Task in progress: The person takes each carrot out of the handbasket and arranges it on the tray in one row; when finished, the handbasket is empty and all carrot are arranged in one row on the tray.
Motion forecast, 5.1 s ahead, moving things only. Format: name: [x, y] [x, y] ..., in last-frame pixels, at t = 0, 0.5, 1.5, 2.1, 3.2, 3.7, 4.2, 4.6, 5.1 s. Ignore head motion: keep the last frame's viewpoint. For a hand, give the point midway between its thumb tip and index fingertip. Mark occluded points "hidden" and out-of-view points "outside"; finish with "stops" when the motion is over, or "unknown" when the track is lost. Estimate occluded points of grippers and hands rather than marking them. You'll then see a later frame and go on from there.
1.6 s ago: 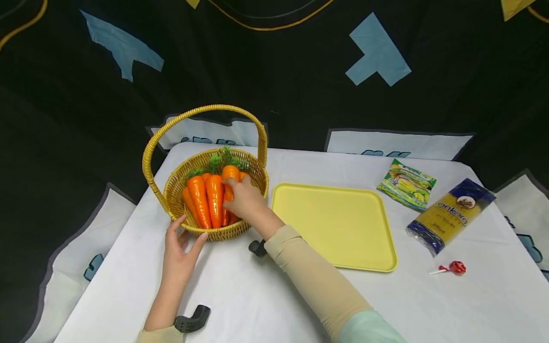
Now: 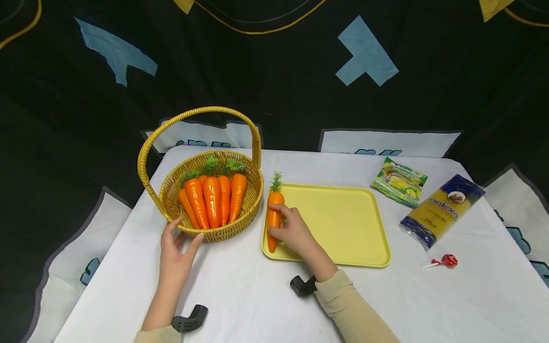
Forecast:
orange toy carrot with green leaves: [275, 219] [274, 221] [275, 218] [263, 218] stops
orange toy carrot with green leaves: [213, 200] [213, 200] [213, 200] [213, 200] [212, 199] [206, 199] [207, 191] [219, 187] [266, 203]
right hand: [264, 216] [262, 219] [261, 221] [267, 205] [202, 204] [195, 210] [196, 200] [206, 196] [254, 210]

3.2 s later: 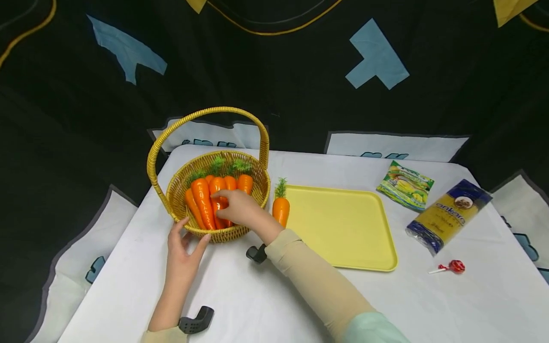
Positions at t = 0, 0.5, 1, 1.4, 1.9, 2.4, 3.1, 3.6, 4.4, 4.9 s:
orange toy carrot with green leaves: [219, 199] [213, 199] [215, 192] [227, 188] [275, 204] [298, 224] stops
right hand: [209, 204] [202, 210] [203, 200] [214, 196] [261, 212] [284, 227] [282, 232] [282, 232] [272, 220] [215, 206]

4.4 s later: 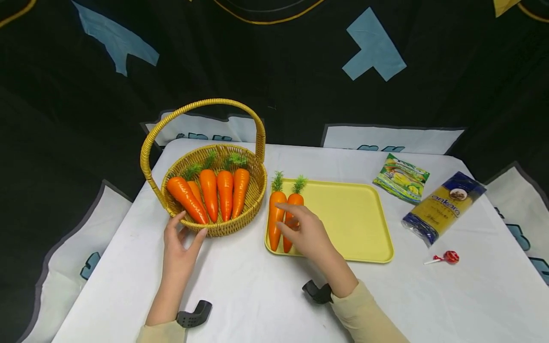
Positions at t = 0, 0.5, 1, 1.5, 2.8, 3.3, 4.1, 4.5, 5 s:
orange toy carrot with short stem: [187, 199] [187, 199] [185, 197] [186, 196] [296, 184] [314, 209] [310, 220] stops
right hand: [269, 214] [211, 201] [185, 210] [184, 212] [283, 207] [300, 221] [297, 234] [294, 235] [298, 231]

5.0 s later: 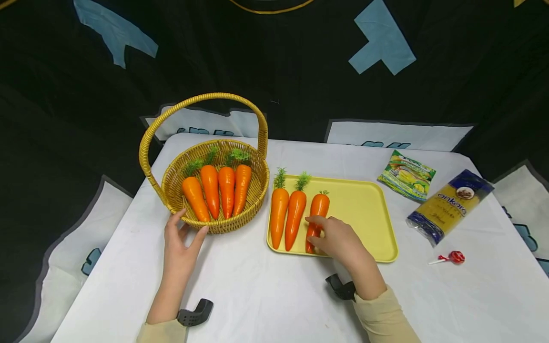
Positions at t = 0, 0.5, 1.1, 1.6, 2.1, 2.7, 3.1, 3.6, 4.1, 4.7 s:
orange toy carrot with green leaves: [242, 187] [242, 187] [242, 187] [242, 187] [242, 187] [240, 188] [240, 187] [238, 184] [237, 181] [254, 176]
right hand: [300, 230] [296, 233] [299, 226] [281, 199] [234, 180] [230, 191] [228, 192] [224, 185] [223, 179] [241, 177]

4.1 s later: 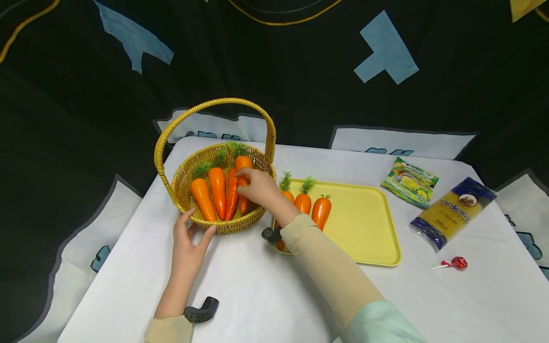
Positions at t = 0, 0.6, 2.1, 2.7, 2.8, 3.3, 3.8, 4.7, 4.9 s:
orange toy carrot with green leaves: [244, 183] [261, 177] [336, 222] stops
right hand: [231, 181] [249, 178] [323, 222] [322, 223] [322, 222] [322, 223] [326, 218] [258, 178] [238, 179]

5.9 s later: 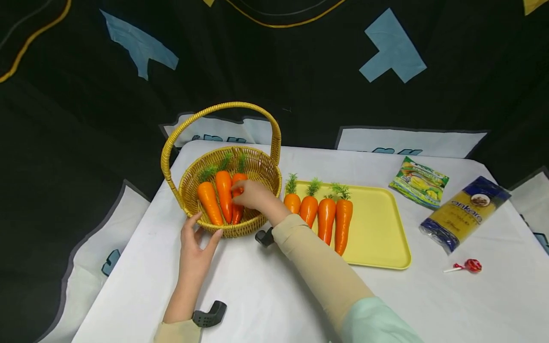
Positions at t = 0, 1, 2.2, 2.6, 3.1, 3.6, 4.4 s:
orange toy carrot with green leaves: [238, 196] [238, 194] [233, 179] [241, 172] [295, 189] [360, 216] [361, 228]
right hand: [226, 194] [224, 192] [222, 181] [231, 174] [287, 192] [347, 217] [348, 226]

